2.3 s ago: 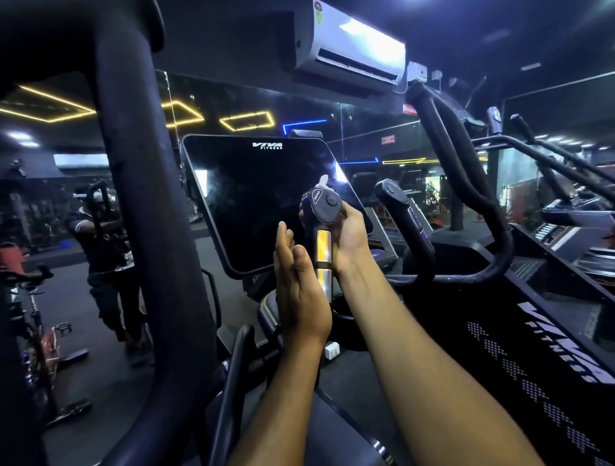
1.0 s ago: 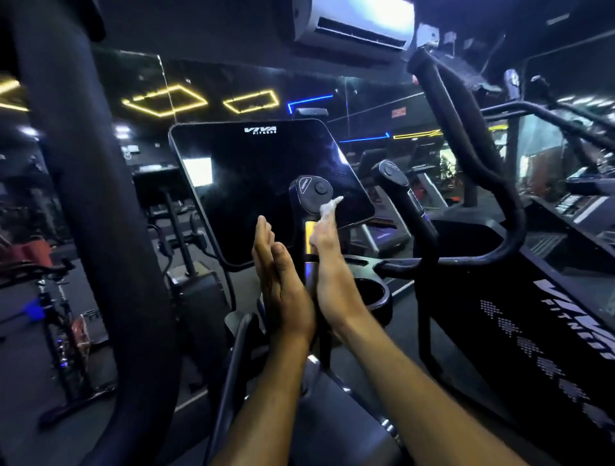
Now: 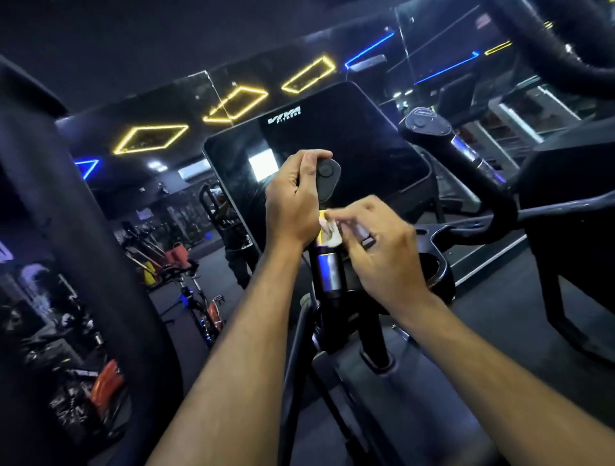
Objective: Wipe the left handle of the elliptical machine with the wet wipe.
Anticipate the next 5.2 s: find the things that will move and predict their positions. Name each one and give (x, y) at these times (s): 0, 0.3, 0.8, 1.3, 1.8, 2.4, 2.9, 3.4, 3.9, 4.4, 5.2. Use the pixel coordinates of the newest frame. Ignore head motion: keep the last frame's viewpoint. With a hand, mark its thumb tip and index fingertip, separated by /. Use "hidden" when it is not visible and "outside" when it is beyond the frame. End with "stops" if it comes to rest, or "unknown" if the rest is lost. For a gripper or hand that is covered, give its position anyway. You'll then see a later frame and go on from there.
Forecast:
white wet wipe: (330, 233) (336, 284) (323, 258) (328, 249) (341, 204) (343, 216) (327, 249) (322, 226) hidden hidden (296, 221)
left hand: (307, 154)/(331, 157) (303, 155)/(329, 157) (307, 159)/(331, 159) (310, 162)/(329, 157) (311, 162)/(328, 154) (311, 161)/(327, 152) (295, 253)/(338, 255) (320, 291)/(366, 337) (319, 292)/(366, 333) (322, 292)/(370, 326) (315, 295)/(364, 299)
right hand: (345, 220)/(334, 212) (351, 287)/(353, 266) (338, 254)/(333, 247) (340, 257)/(338, 254) (334, 207)/(332, 203) (338, 223)/(336, 222) (337, 239)/(330, 235) (321, 220)/(311, 213) (310, 232)/(304, 237) (298, 225)/(308, 222) (295, 209)/(305, 200)

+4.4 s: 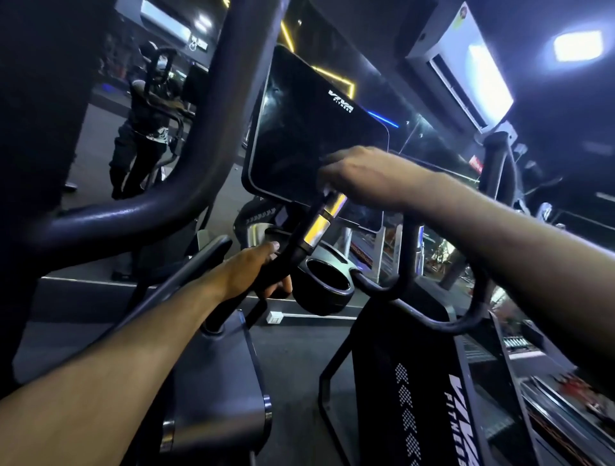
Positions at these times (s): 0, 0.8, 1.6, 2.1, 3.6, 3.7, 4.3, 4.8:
white wet wipe: hidden (319, 181) (292, 252) (351, 207) (261, 252) (259, 252) (256, 261) (255, 257)
left hand: (277, 240)/(289, 289) (274, 238)/(298, 269) (270, 245)/(286, 278) (274, 236)/(288, 233) (243, 229)/(265, 243) (246, 225)/(269, 242) (249, 230)/(273, 243) (249, 226)/(274, 235)
right hand: (329, 186)/(328, 190) (325, 173)/(343, 175) (300, 245)/(292, 240) (344, 211)/(343, 205) (260, 254)/(258, 252) (258, 253)/(259, 253) (269, 268)/(262, 265) (260, 262)/(256, 263)

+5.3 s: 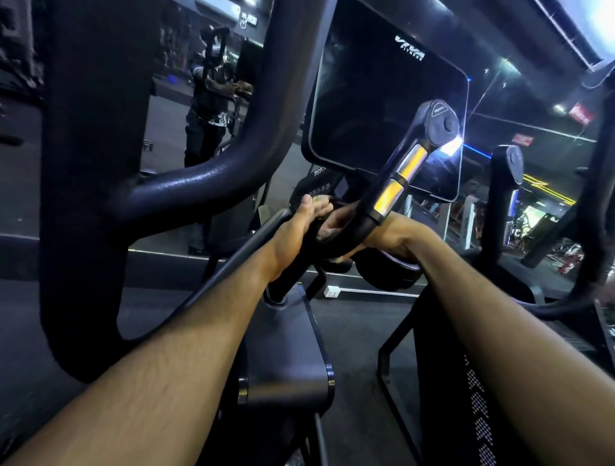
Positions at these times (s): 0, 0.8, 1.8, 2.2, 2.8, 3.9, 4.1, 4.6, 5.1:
white wet wipe: (320, 231) (322, 235) (365, 237) (328, 229) (337, 249) (327, 263) (327, 264) (368, 244) (319, 266)
right hand: (339, 247)/(332, 244) (335, 247)/(324, 238) (363, 241)/(364, 239) (330, 240)/(326, 235) (347, 250)/(347, 242) (335, 245)/(328, 245) (342, 253)/(331, 255) (362, 217)/(371, 221) (323, 255)/(321, 253)

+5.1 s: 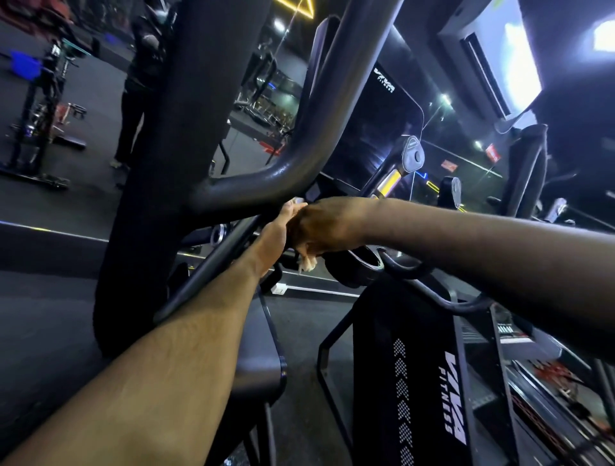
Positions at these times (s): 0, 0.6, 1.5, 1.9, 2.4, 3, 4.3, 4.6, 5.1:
white wet wipe: (307, 263) (326, 244) (311, 257) hidden hidden hidden hidden (284, 257) (287, 249)
left hand: (296, 201)/(313, 207) (295, 200)/(313, 205) (289, 204)/(310, 210) (285, 202)/(309, 206) (292, 202)/(308, 212) (277, 197)/(304, 211) (268, 197)/(298, 213) stops
right hand: (312, 253)/(309, 252) (329, 237)/(337, 238) (301, 250)/(306, 254) (354, 231)/(330, 239) (286, 250)/(286, 249) (290, 242)/(287, 238) (281, 281)/(280, 287) (291, 256)/(295, 251) (299, 246)/(302, 243)

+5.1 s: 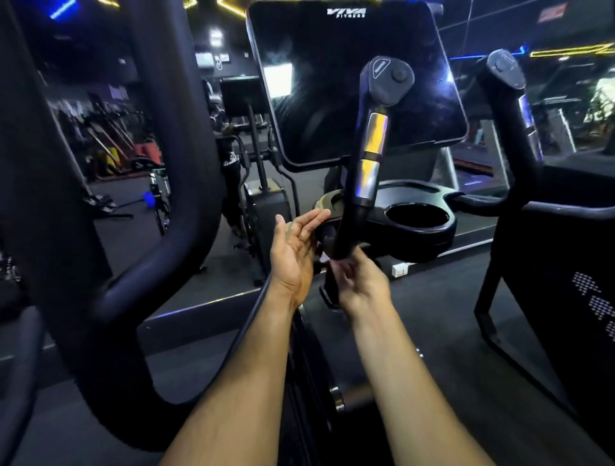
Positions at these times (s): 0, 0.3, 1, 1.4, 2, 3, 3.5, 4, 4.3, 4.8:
white wet wipe: (325, 258) (316, 246) (407, 183) (342, 246) (326, 268) (379, 219) (420, 182) (360, 307) outside hidden
left hand: (281, 217)/(321, 215) (283, 216)/(322, 214) (283, 216)/(322, 214) (284, 216)/(322, 214) (282, 219)/(321, 216) (286, 218)/(319, 213) (333, 228)/(334, 212) (349, 301)/(354, 284) outside unknown
right hand: (337, 247)/(336, 244) (326, 242)/(325, 239) (415, 181)/(429, 163) (351, 239)/(351, 237) (333, 266)/(338, 268) (362, 233)/(347, 210) (436, 191)/(431, 165) (378, 313)/(378, 296) outside unknown

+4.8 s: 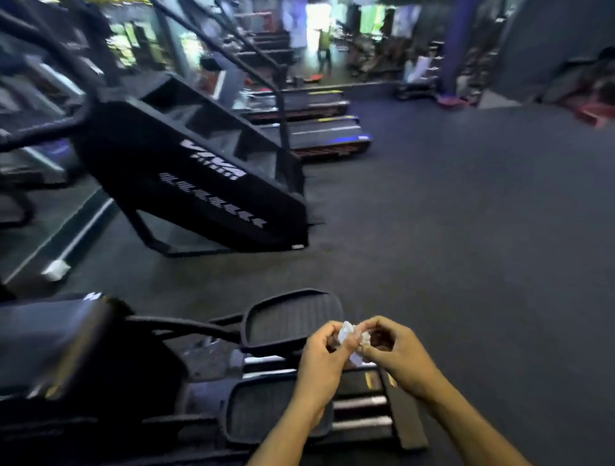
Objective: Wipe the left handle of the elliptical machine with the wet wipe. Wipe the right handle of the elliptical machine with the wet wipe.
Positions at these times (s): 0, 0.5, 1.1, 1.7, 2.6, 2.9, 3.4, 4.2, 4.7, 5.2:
white wet wipe: (353, 341) outside (604, 291) (483, 194) (365, 154) (328, 151) (274, 148) (228, 173) (190, 157) (164, 135)
left hand: (371, 335)/(371, 342) outside (608, 284)/(594, 292) (476, 189)/(469, 189) (361, 151)/(360, 156) (331, 147)/(325, 150) (281, 151)/(276, 157) (223, 167)/(220, 169) (183, 159)/(180, 156) (143, 134)/(141, 124)
right hand: (367, 351)/(367, 339) outside (610, 286)/(611, 282) (489, 185)/(488, 186) (355, 145)/(354, 145) (316, 148)/(316, 142) (275, 148)/(269, 140) (221, 176)/(219, 174) (188, 155)/(193, 152) (158, 130)/(155, 127)

